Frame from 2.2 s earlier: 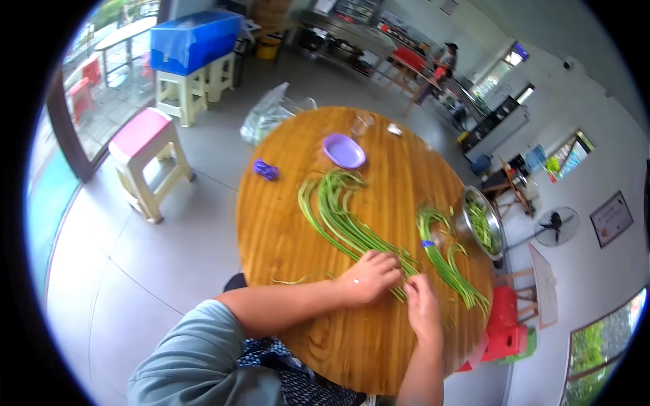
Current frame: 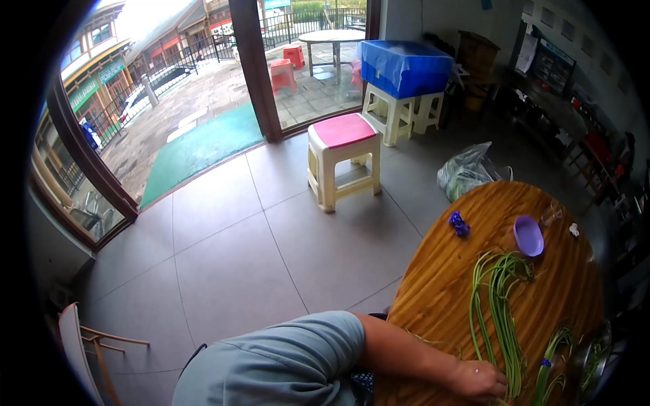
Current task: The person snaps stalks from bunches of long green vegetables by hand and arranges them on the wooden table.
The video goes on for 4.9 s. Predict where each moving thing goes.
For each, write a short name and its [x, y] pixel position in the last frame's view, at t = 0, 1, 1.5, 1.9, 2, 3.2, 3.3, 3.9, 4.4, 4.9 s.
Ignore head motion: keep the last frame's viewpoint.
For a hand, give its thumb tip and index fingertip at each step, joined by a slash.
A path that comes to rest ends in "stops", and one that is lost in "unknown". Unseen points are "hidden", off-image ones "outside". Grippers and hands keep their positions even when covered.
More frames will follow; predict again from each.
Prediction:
single long green stalk: [473, 335] [471, 327] [479, 325] [480, 327] [480, 328] [466, 327] [464, 324] [455, 318] stops
left hand: [488, 401]/[492, 394] [486, 398]/[496, 391] [495, 392]/[500, 389] [491, 394]/[499, 392] [491, 395]/[499, 393] [472, 398]/[490, 398] [475, 397]/[490, 395] [479, 397]/[485, 391] [488, 397]/[498, 390] [485, 395]/[496, 389]
right hand: outside [489, 400]/[491, 398] outside [499, 403]/[497, 403] [497, 403]/[496, 403] outside outside [501, 399]/[501, 399] [496, 399]/[499, 395] outside

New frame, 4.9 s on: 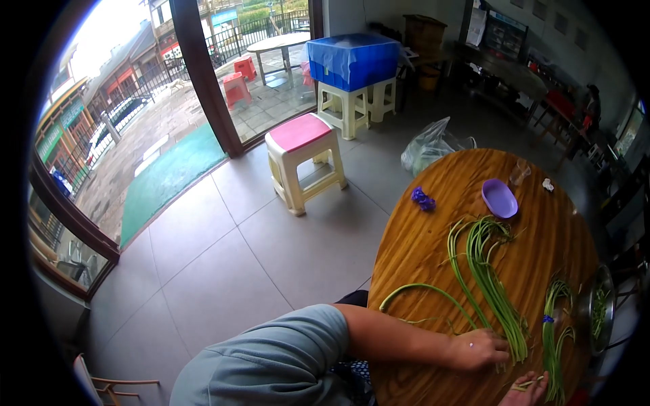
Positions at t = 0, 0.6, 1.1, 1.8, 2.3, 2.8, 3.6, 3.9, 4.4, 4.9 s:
single long green stalk: [435, 289] [438, 291] [435, 300] [427, 303] [439, 304] [452, 305] [450, 311] [449, 310] [449, 309] [467, 319]
left hand: [489, 363]/[500, 356] [490, 367]/[495, 360] [487, 366]/[496, 356] [502, 344]/[513, 339] unknown
right hand: [542, 380]/[547, 371] [504, 368]/[506, 366] [491, 367]/[494, 367] [482, 372]/[484, 369] unknown

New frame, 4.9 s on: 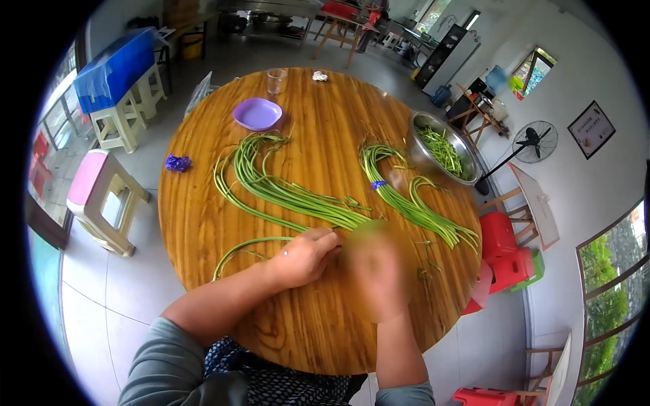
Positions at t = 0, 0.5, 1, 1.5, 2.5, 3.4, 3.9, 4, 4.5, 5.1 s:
single long green stalk: [266, 240] [255, 247] [263, 248] [265, 243] [271, 243] [280, 241] [271, 256] [268, 260] [302, 230] [270, 253]
left hand: [334, 253]/[341, 244] [326, 230]/[332, 222] [326, 258]/[339, 237] [328, 264]/[330, 250] [337, 256]/[336, 240] [336, 252]/[343, 243] [334, 250]/[345, 239] [335, 249]/[346, 237] [320, 226]/[328, 213] [328, 249]/[332, 243]
right hand: [363, 249]/[360, 242] [355, 284]/[356, 277] [476, 330]/[476, 328] [354, 251]/[351, 260] [348, 251]/[346, 251] [371, 250]/[364, 253] [346, 260]/[349, 261] [347, 261]/[350, 263] [346, 284]/[349, 282] [475, 339]/[474, 340]

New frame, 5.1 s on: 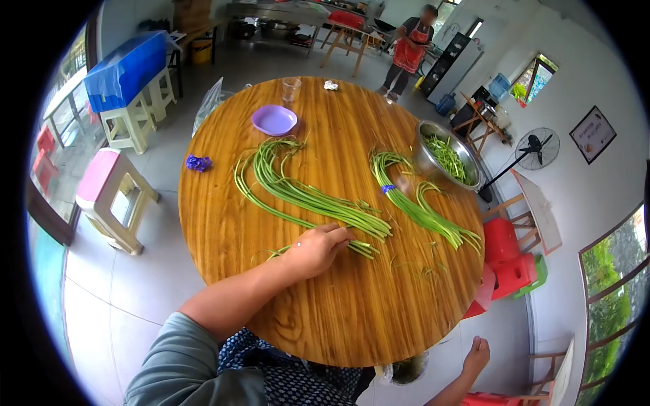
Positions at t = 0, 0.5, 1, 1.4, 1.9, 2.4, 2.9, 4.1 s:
single long green stalk: [290, 248] [300, 251] [287, 252] [304, 253] [305, 249] [302, 249] [313, 254] [312, 252]
right hand: [479, 335]/[478, 337] [361, 256]/[365, 249] [352, 250]/[354, 244] [366, 252]/[367, 246] [369, 247]/[366, 242] [352, 249]/[356, 245] [371, 246]/[372, 234] [374, 251]/[370, 253]

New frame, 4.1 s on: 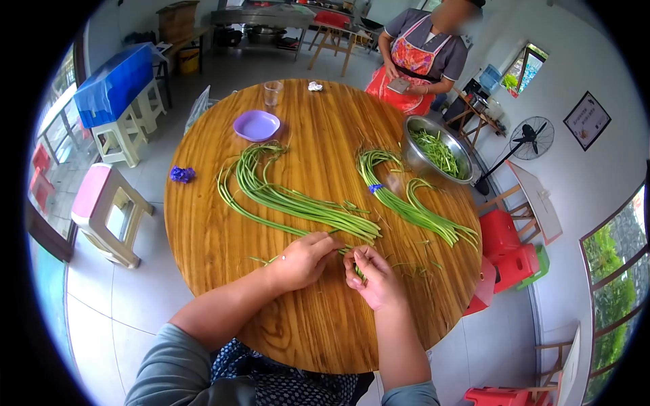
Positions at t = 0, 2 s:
right hand: [359, 255]/[355, 257] [486, 319]/[488, 318]

